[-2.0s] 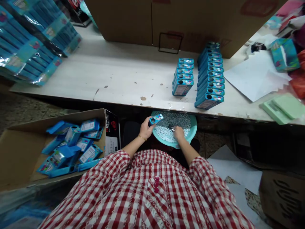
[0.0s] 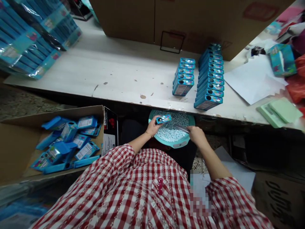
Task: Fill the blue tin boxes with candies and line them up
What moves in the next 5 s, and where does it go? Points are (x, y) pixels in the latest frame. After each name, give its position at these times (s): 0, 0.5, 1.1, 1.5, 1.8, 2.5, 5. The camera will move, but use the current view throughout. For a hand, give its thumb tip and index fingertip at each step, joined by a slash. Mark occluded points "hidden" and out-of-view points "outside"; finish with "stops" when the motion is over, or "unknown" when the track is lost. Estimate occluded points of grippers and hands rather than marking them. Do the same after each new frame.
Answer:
narrow metal scoop: (182, 128) (173, 129) (182, 125) (186, 130) (184, 135) (172, 131) (180, 124)
blue candy tin: (163, 119) (156, 118) (162, 123) (165, 115) (180, 95) (183, 88) (183, 88)
left hand: (162, 124)/(161, 117) (154, 122)/(154, 116) (155, 125)/(161, 120) (158, 119)/(161, 112) (176, 101)/(175, 93) (92, 119)/(88, 114) (82, 131)/(79, 124)
right hand: (189, 131)/(185, 130) (180, 131)/(176, 130) (193, 128)/(187, 125) (194, 134)/(190, 131) (193, 139)/(188, 137) (177, 135)/(176, 134) (186, 129)/(182, 127)

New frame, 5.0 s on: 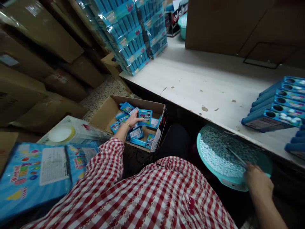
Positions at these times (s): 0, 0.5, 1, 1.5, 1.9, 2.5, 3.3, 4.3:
narrow metal scoop: (237, 158) (214, 154) (216, 155) (218, 155) (221, 150) (243, 156) (228, 144) (217, 148)
blue candy tin: (144, 116) (195, 140) (198, 168) (202, 171) (206, 153) (217, 149) (215, 150) (201, 135)
left hand: (146, 120)/(145, 113) (195, 142)/(191, 133) (187, 181)/(203, 175) (191, 175)/(207, 169) (200, 159)/(208, 150) (210, 154)/(221, 145) (216, 159)/(219, 144) (200, 141)/(197, 133)
right hand: (247, 169)/(239, 163) (219, 158)/(215, 156) unknown

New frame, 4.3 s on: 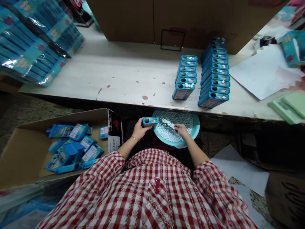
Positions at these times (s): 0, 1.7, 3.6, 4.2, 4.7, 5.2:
narrow metal scoop: (169, 124) (169, 124) (168, 123) (174, 124) stops
blue candy tin: (151, 121) (154, 117) (154, 117) (167, 123) (165, 121) (160, 122)
left hand: (152, 126)/(147, 121) (155, 122)/(151, 116) (155, 121)/(150, 116) (165, 127)/(164, 121) (163, 125)/(162, 119) (157, 125)/(157, 119)
right hand: (175, 127)/(172, 126) (176, 127)/(172, 127) (174, 127)/(171, 126) (185, 125)/(181, 126) (191, 126)/(185, 124) unknown

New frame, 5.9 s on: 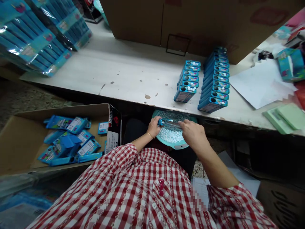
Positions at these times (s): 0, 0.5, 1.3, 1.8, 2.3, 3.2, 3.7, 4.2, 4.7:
narrow metal scoop: (172, 123) (187, 118) (189, 128) (179, 128) (177, 129) (167, 128) (178, 123) (174, 127) (171, 131)
blue candy tin: (164, 122) (171, 123) (186, 94) stops
blue candy tin: (103, 128) (103, 128) (103, 128) (104, 126) (85, 120) (149, 131) (166, 121) (169, 123) (157, 117)
left hand: (162, 126)/(162, 120) (172, 129)/(169, 121) (184, 105)/(178, 90) (104, 126)/(103, 116) (95, 124)/(89, 109) (147, 130)/(145, 125) (164, 125)/(164, 119) (165, 127)/(167, 121) (157, 122)/(154, 116)
right hand: (185, 126)/(180, 125) (195, 125)/(193, 121) (191, 135)/(192, 131) (179, 135)/(183, 133) (178, 135)/(181, 133) (169, 129)/(166, 128) (187, 127)/(180, 125) unknown

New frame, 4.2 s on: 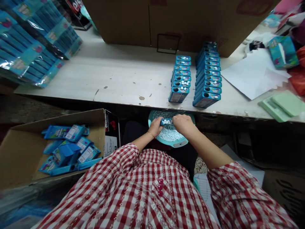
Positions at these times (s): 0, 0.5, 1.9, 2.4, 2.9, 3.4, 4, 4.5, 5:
narrow metal scoop: (172, 126) (169, 129) (181, 123) (167, 126) (173, 122) (171, 122) (170, 127) (174, 122) (169, 122)
blue candy tin: (165, 122) (153, 117) (159, 119) (149, 118) (161, 120) (162, 121) (151, 119) (157, 119) (163, 122)
left hand: (163, 126)/(164, 120) (154, 122)/(150, 117) (159, 124)/(157, 118) (153, 122)/(149, 116) (161, 125)/(161, 118) (162, 126)/(162, 119) (152, 124)/(149, 118) (157, 124)/(155, 117) (161, 127)/(162, 121)

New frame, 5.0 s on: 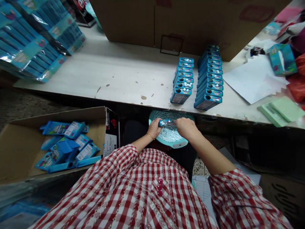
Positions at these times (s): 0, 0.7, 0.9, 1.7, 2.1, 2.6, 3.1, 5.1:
narrow metal scoop: (171, 123) (169, 128) (173, 127) (187, 124) (189, 127) (188, 66) (183, 51) hidden
blue candy tin: (184, 85) (184, 85) (184, 85) (184, 85) (184, 85) (184, 84) (191, 74) hidden
blue candy tin: (183, 92) (183, 92) (183, 92) (183, 92) (183, 92) (183, 91) (190, 80) hidden
blue candy tin: (164, 123) (155, 121) (154, 119) (164, 121) (180, 99) (180, 99) (189, 89) hidden
blue candy tin: (185, 80) (185, 80) (185, 80) (185, 80) (185, 80) (186, 78) (190, 69) hidden
blue candy tin: (185, 74) (185, 74) (185, 74) (185, 74) (185, 74) (186, 73) (188, 64) hidden
blue candy tin: (185, 69) (185, 69) (185, 69) (185, 69) (185, 69) (184, 70) (186, 61) hidden
blue candy tin: (186, 65) (186, 65) (186, 65) (186, 65) (186, 65) (189, 64) (186, 59) hidden
left hand: (161, 127)/(163, 121) (154, 124)/(152, 118) (154, 123)/(152, 117) (161, 125)/(162, 118) (177, 105)/(173, 95) (182, 107)/(172, 88) (190, 93)/(182, 75) (92, 145)/(87, 144)
right hand: (180, 124)/(177, 125) (171, 130)/(168, 129) (180, 131)/(176, 129) (198, 129)/(193, 126) (198, 133)/(194, 130) (195, 74)/(193, 68) (188, 58)/(186, 55) unknown

